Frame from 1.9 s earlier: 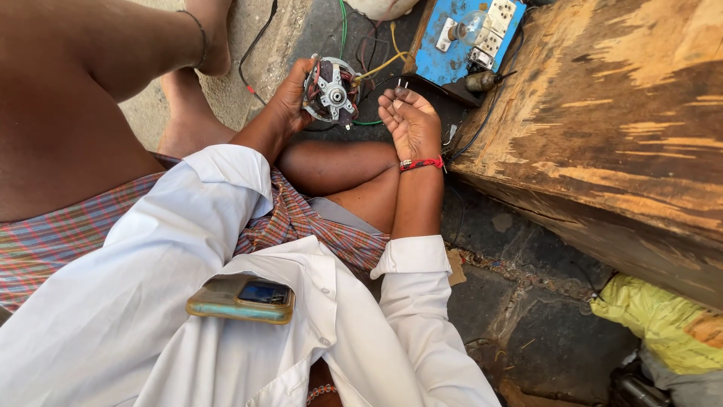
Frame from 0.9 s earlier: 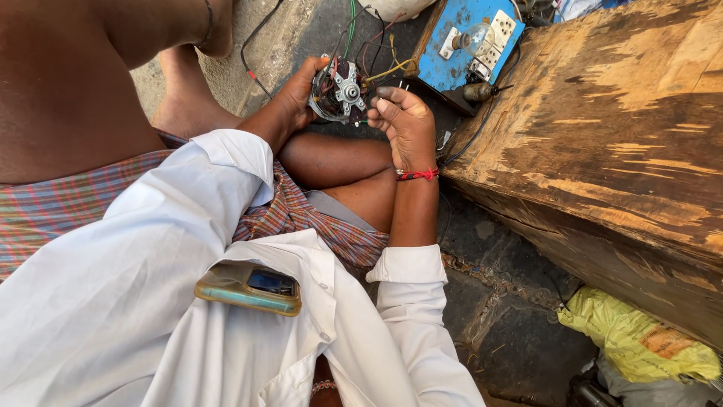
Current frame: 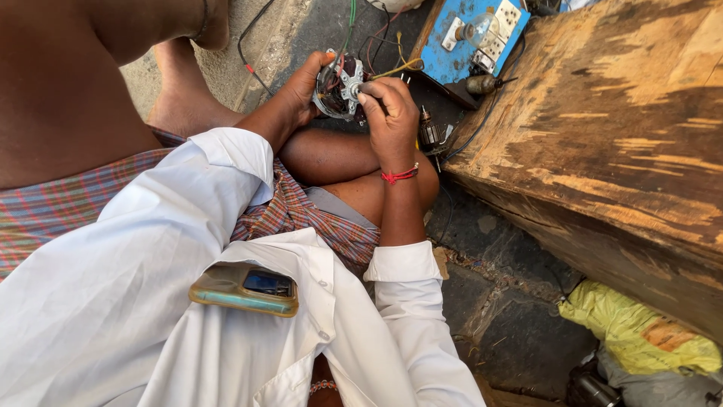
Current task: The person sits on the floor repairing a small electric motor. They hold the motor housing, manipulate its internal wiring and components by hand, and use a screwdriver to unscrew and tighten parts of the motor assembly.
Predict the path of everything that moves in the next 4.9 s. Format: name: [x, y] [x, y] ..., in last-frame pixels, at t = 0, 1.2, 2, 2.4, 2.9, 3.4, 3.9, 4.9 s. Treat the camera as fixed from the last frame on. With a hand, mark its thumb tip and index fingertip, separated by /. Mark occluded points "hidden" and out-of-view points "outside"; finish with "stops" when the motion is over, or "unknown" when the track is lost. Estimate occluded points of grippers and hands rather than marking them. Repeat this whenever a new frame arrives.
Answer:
small electric motor with wires: [340, 87] [341, 87] [338, 87] [339, 87] [331, 83] [324, 82] [333, 84] [353, 84]
left hand: [331, 53]/[350, 69] [330, 54]/[351, 70] [329, 55]/[351, 73] [325, 53]/[349, 70] [312, 46]/[341, 61] [303, 44]/[335, 58] [312, 47]/[339, 62] [338, 45]/[361, 59]
right hand: [361, 94]/[364, 88] [360, 95]/[363, 87] [355, 98]/[360, 86] [364, 105]/[371, 93] [444, 195]/[448, 189] [424, 207]/[433, 201] [422, 194]/[426, 196] [376, 93]/[382, 84]

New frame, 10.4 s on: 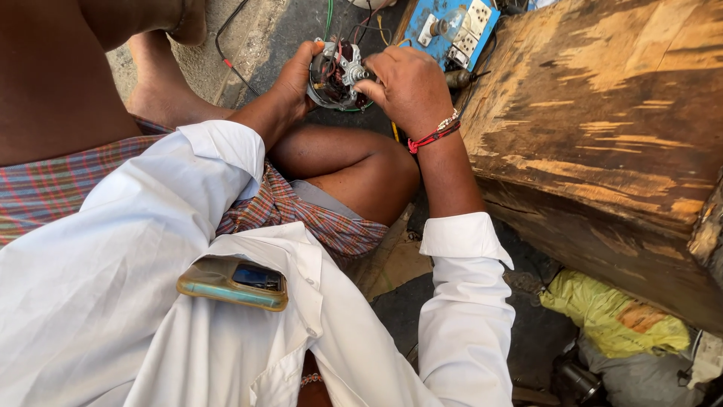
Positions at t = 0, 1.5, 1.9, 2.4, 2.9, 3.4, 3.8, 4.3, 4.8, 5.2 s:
left hand: [319, 44]/[340, 57] [321, 45]/[343, 60] [321, 45]/[345, 57] [324, 48]/[348, 61] [328, 51]/[351, 64] stops
right hand: [359, 90]/[372, 69] [358, 86]/[373, 72] [359, 87]/[371, 67] [359, 86]/[366, 68] [355, 80]/[367, 64] [360, 83]/[366, 54] [359, 79]/[365, 65] [358, 84]/[367, 53] [359, 86]/[378, 68] [359, 83]/[364, 57]

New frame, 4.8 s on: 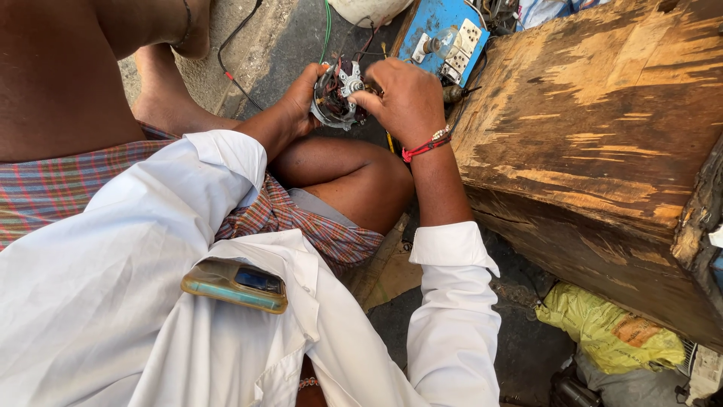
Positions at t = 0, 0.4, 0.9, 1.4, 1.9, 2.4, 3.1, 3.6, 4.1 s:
right hand: [355, 99]/[373, 83] [355, 96]/[360, 72] [354, 101]/[368, 68] [352, 102]/[376, 92] [354, 93]/[362, 79] [354, 101]/[361, 72] [363, 94]/[366, 87] [363, 92]/[374, 90] [363, 95]/[361, 83]

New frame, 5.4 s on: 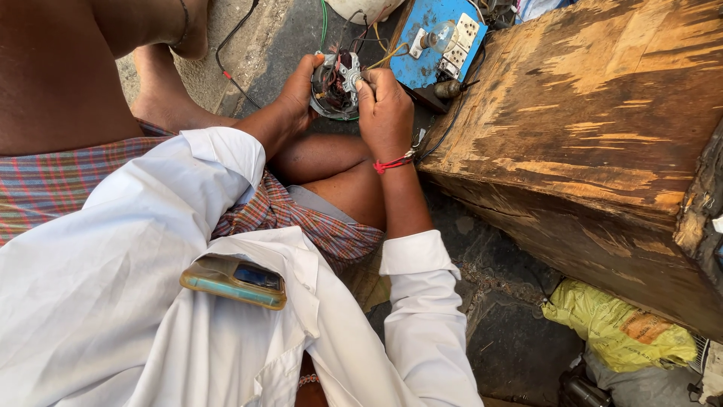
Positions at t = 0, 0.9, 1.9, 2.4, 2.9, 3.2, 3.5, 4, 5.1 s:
small electric motor with wires: [338, 86] [333, 95] [331, 92] [329, 84] [322, 85] [320, 87] [322, 84] [324, 87] [331, 94]
green-handled screwdriver with yellow shaft: [393, 144] [393, 144] [393, 144] [393, 144] [393, 144] [393, 144] [397, 148] [446, 190] [418, 140]
left hand: [319, 56]/[342, 70] [322, 64]/[340, 77] [314, 62]/[329, 71] [309, 45]/[334, 59] [301, 48]/[333, 61] [298, 50]/[327, 64] [299, 51]/[326, 60] [303, 57]/[334, 67] [313, 61]/[325, 71]
right hand: [359, 81]/[367, 77] [358, 100]/[375, 94] [356, 96]/[367, 101] [440, 87]/[434, 80] [412, 165]/[408, 154] [399, 182]/[406, 172] [403, 177]/[405, 174] [448, 233]/[461, 225] [453, 177]/[462, 167]

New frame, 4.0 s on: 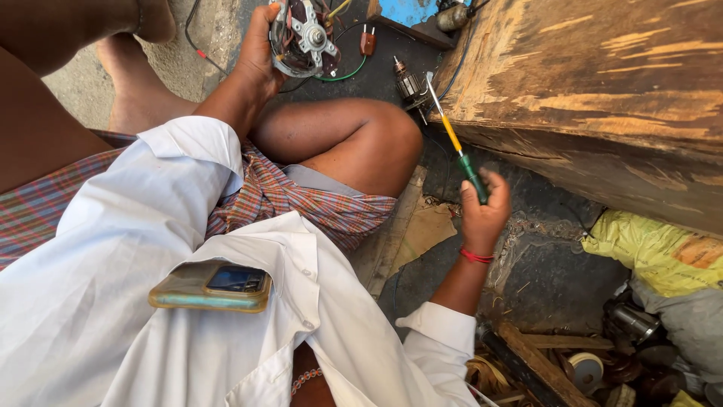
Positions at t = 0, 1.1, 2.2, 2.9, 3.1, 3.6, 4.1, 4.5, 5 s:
green-handled screwdriver with yellow shaft: [454, 139] [409, 91] [407, 87] [406, 84] [403, 82] [409, 83] stops
left hand: [272, 7]/[311, 12] [285, 10]/[303, 19] [286, 14]/[303, 24] [284, 13]/[301, 22] [276, 4]/[295, 10] [281, 0]/[297, 9] stops
right hand: [466, 183]/[480, 172] [460, 123]/[469, 110] [457, 115]/[457, 107] [458, 113]/[459, 93] [449, 122]/[455, 97] [453, 124]/[466, 93] [454, 108]/[464, 97] [440, 118]/[467, 78] [444, 107]/[464, 103]

